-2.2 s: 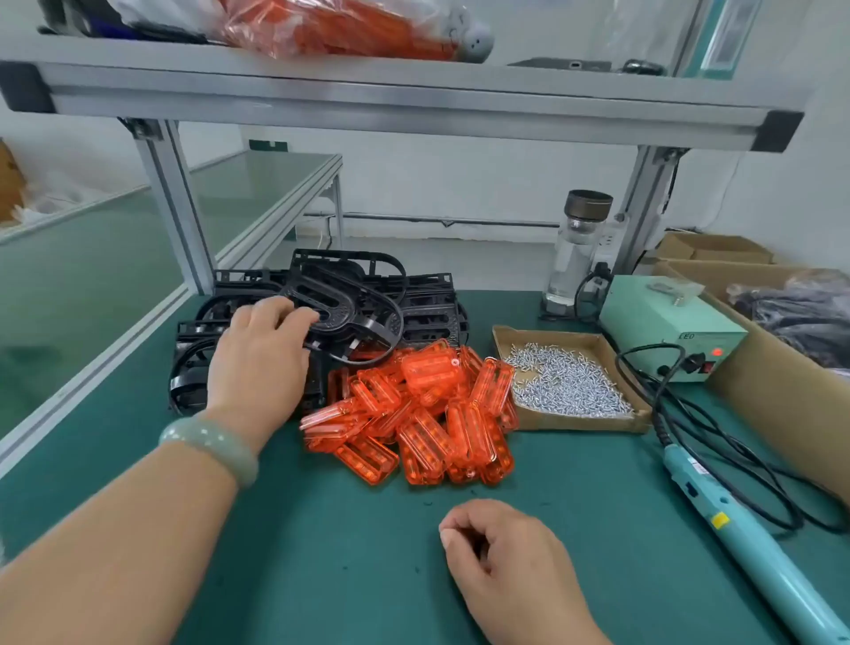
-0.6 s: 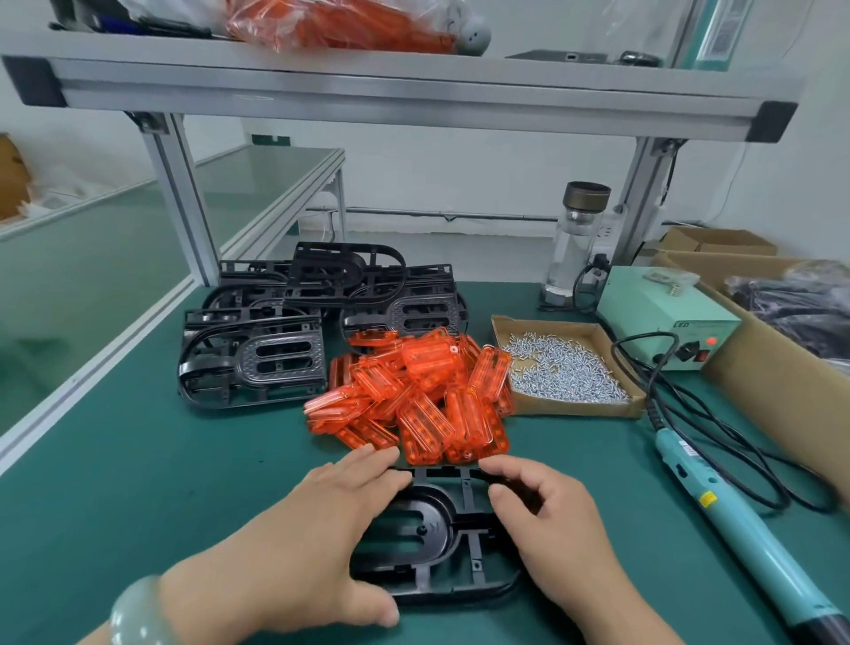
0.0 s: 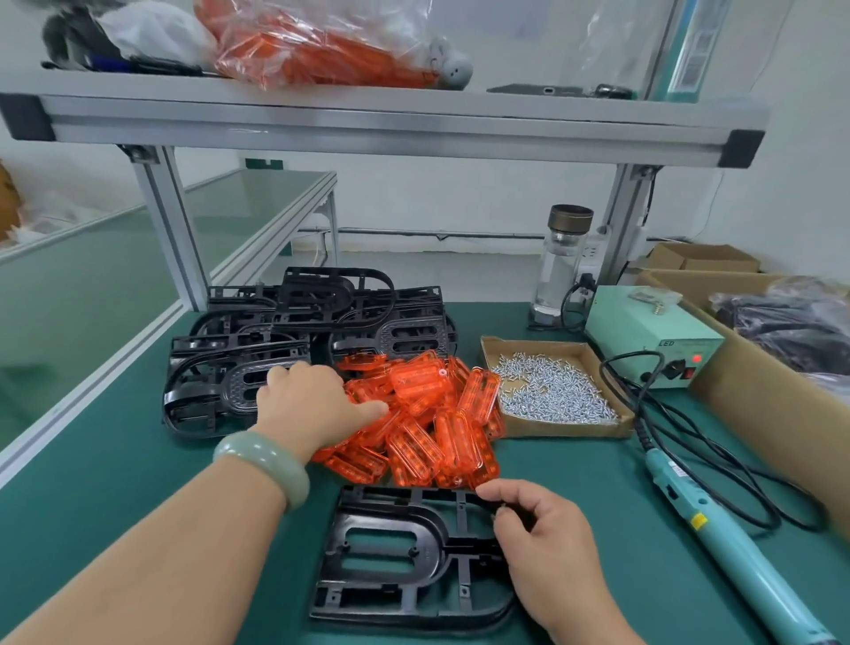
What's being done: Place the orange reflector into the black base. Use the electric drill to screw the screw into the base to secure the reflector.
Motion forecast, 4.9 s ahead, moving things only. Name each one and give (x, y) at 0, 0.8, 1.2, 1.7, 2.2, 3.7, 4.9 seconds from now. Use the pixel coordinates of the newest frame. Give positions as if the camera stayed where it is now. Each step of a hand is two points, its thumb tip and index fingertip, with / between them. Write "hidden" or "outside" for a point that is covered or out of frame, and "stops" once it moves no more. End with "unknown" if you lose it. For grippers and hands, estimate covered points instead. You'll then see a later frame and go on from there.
black plastic base: (417, 556) (439, 558) (440, 558) (440, 556) (439, 560) (441, 565) (439, 577)
orange reflector: (361, 415) (405, 419) (409, 439) (423, 442) (414, 462) (409, 555) (410, 559)
left hand: (385, 402)/(338, 390) (396, 403)/(393, 377) (410, 417)/(395, 380) (408, 425)/(405, 405) (406, 433)/(413, 416) (416, 501)/(419, 498) (406, 540)/(424, 534)
right hand: (496, 513)/(468, 500) (516, 513)/(488, 475) (517, 512)/(488, 483) (519, 514)/(490, 491) (518, 513)/(489, 486) (516, 511)/(487, 491) (603, 502)/(595, 477)

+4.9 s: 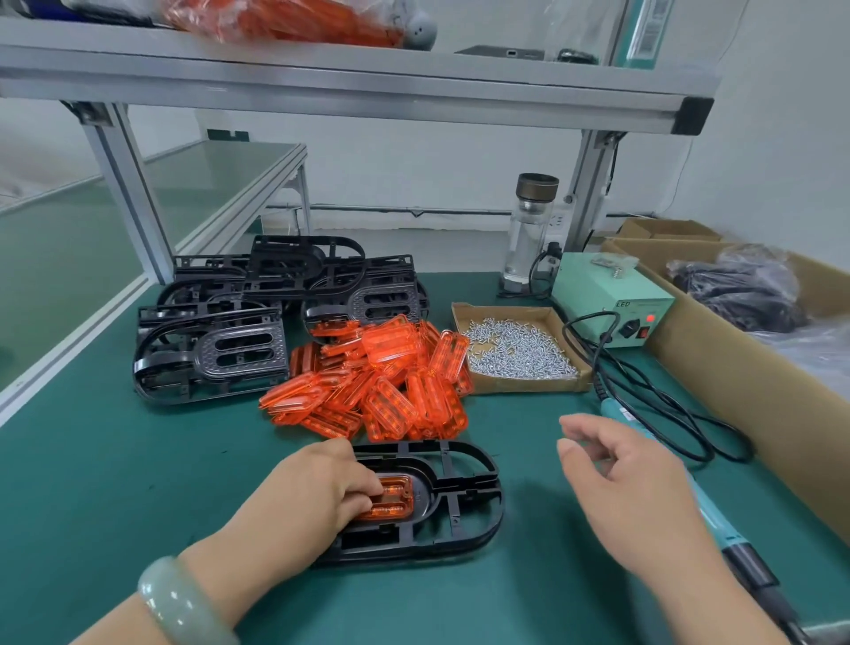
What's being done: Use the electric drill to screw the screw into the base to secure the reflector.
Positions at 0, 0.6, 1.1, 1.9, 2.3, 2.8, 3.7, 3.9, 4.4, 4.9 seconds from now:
black plastic base: (405, 501) (413, 500) (416, 496) (430, 473) stops
orange reflector: (382, 497) (389, 497) (390, 493) (404, 475) stops
teal electric screwdriver: (701, 505) (676, 482) (598, 388) (573, 322) (590, 315) (584, 305) (582, 327) (573, 328) (546, 350) (550, 356)
left hand: (380, 486)/(397, 480) (391, 478)/(408, 472) (395, 476)/(415, 467) (450, 365)/(454, 370) (514, 367)/(515, 378) (503, 355)/(502, 360) (472, 290)/(469, 315) (383, 313)/(395, 330) (360, 389)/(371, 399) (415, 435)/(415, 413)
right hand: (558, 442)/(552, 421) (639, 493)/(690, 492) (606, 348)/(550, 360) (589, 317)/(525, 315) (621, 322)/(553, 303) (600, 317)/(534, 314) (593, 319)/(537, 313) (588, 319)/(542, 314) (545, 330)/(541, 323) (550, 332)/(545, 325)

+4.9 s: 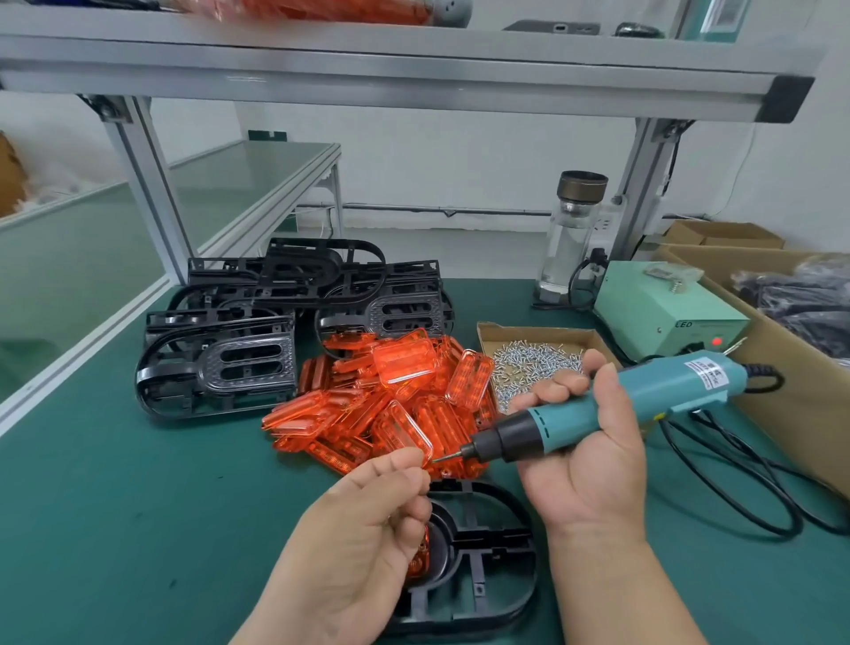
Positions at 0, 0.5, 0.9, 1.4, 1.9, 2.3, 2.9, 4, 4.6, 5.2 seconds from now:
teal electric screwdriver: (604, 410) (610, 410) (611, 409) (623, 404) (626, 406) (620, 404) (620, 376) (599, 384) (602, 388) (589, 378)
small silver screw: hidden (441, 460) (443, 461) (446, 464) (443, 467) (448, 498) (464, 527) (452, 543) (452, 543) (447, 552)
left hand: (426, 485)/(429, 453) (429, 457)/(450, 457) (430, 456)/(454, 463) (438, 450)/(446, 506) (403, 471)/(405, 455) (408, 539)/(415, 529) (433, 536)/(437, 531) (434, 534)/(437, 533) (435, 534)/(438, 530) (432, 530)/(435, 522)
right hand: (599, 364)/(591, 354) (602, 363)/(597, 356) (601, 364)/(600, 358) (609, 364)/(601, 354) (624, 363)/(607, 353) (611, 364)/(585, 356) (565, 347)/(564, 358) (536, 373)/(533, 365) (541, 376)/(537, 368) (518, 381)/(514, 366)

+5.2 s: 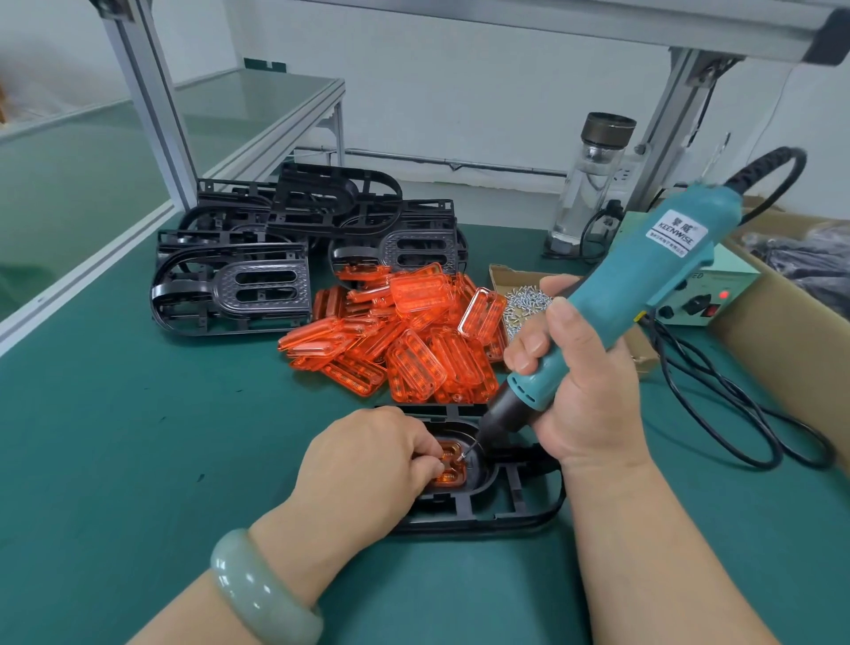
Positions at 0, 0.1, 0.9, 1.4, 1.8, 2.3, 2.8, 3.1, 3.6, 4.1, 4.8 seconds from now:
teal electric screwdriver: (616, 299) (608, 286) (592, 278) (571, 275) (623, 332) (617, 344) (618, 345) (623, 345) (623, 344) stops
left hand: (445, 444)/(447, 439) (446, 443)/(447, 436) (450, 440)/(446, 437) (452, 439)/(445, 430) (368, 379)/(385, 363) (397, 347)/(406, 349) (421, 365)/(426, 364) (425, 383)/(421, 362) (457, 386)/(454, 404) (462, 377)/(471, 397) (456, 397)/(452, 385)
right hand: (544, 302)/(541, 288) (522, 297)/(522, 281) (490, 317)/(507, 303) (495, 297)/(495, 278) (608, 294)/(591, 289) (619, 299)/(604, 299) (626, 301)/(608, 301) (632, 299)/(613, 300) (635, 301)/(617, 304) (636, 302)/(614, 302) (647, 303)/(625, 306)

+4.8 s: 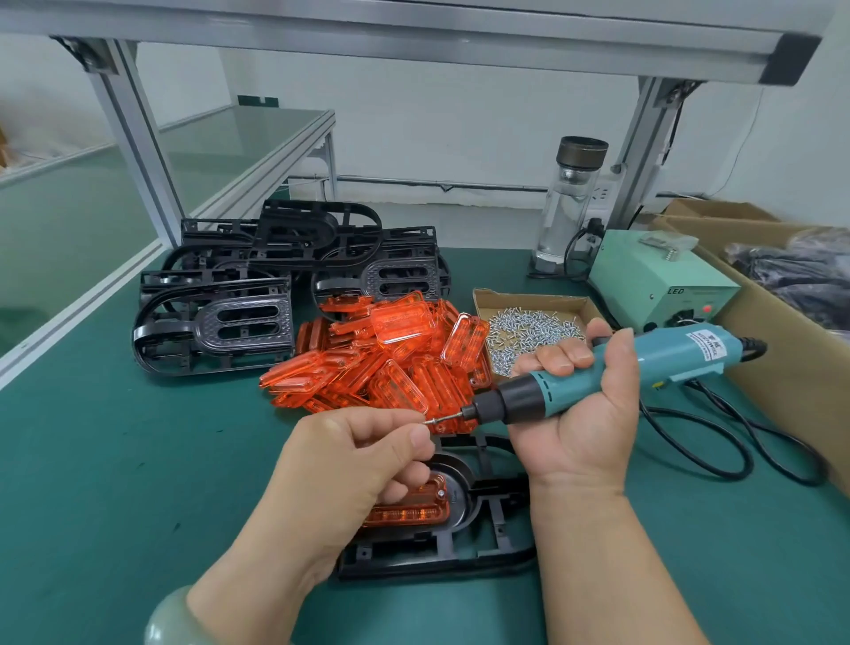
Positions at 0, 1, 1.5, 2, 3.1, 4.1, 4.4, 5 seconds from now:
black plastic base: (441, 505) (450, 508) (465, 511) stops
orange reflector: (406, 503) (413, 503) (444, 502) stops
teal electric screwdriver: (604, 374) (610, 363) (569, 348) (555, 351) (487, 303) (468, 304) (466, 311) (480, 315)
small silver screw: (441, 493) (453, 492) (484, 488) (484, 488) hidden hidden hidden hidden
small silver screw: (432, 422) (427, 436) (422, 487) (412, 498) (399, 510) (397, 511) (400, 513) (405, 507)
left hand: (432, 432)/(429, 419) (383, 515)/(390, 473) (428, 505)/(425, 459) (427, 505)/(424, 465) (427, 504)/(424, 463) (431, 501)/(424, 462) (430, 500)/(411, 457) (429, 502)/(425, 456)
right hand: (619, 328)/(597, 332) (604, 317)/(590, 320) (521, 319)/(528, 326) (497, 323)/(508, 330) (400, 351)/(400, 320) (390, 364)/(389, 335) (381, 382)/(392, 364) (404, 364)/(396, 329)

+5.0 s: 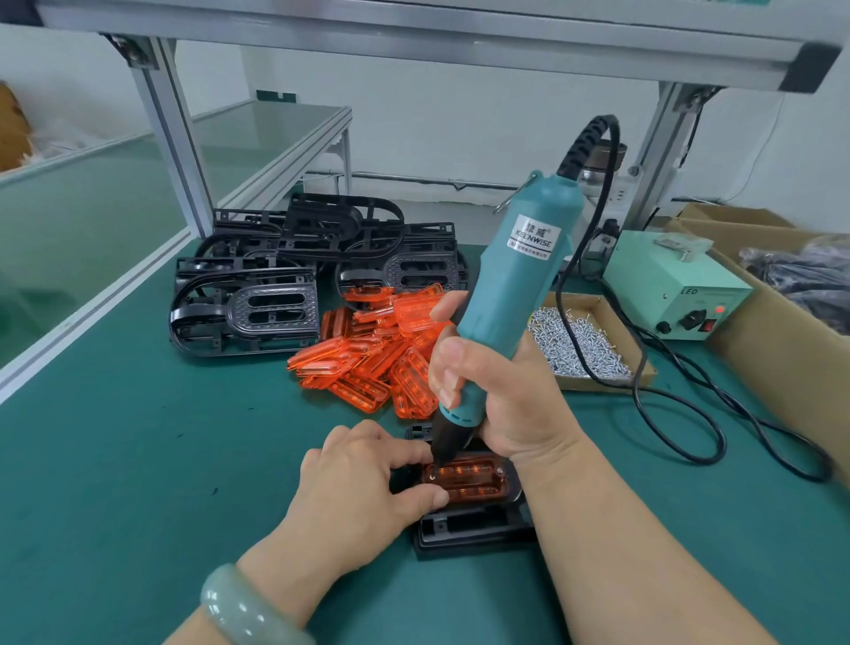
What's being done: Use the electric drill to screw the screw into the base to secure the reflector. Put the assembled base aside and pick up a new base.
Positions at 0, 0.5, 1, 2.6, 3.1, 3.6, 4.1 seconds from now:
black plastic base: (478, 489) (476, 487) (472, 485) hidden hidden hidden (55, 362)
teal electric screwdriver: (506, 303) (526, 311) (505, 301) hidden hidden hidden (607, 385)
right hand: (434, 346)/(428, 314) (457, 338)/(450, 313) (440, 329)/(430, 304) unknown

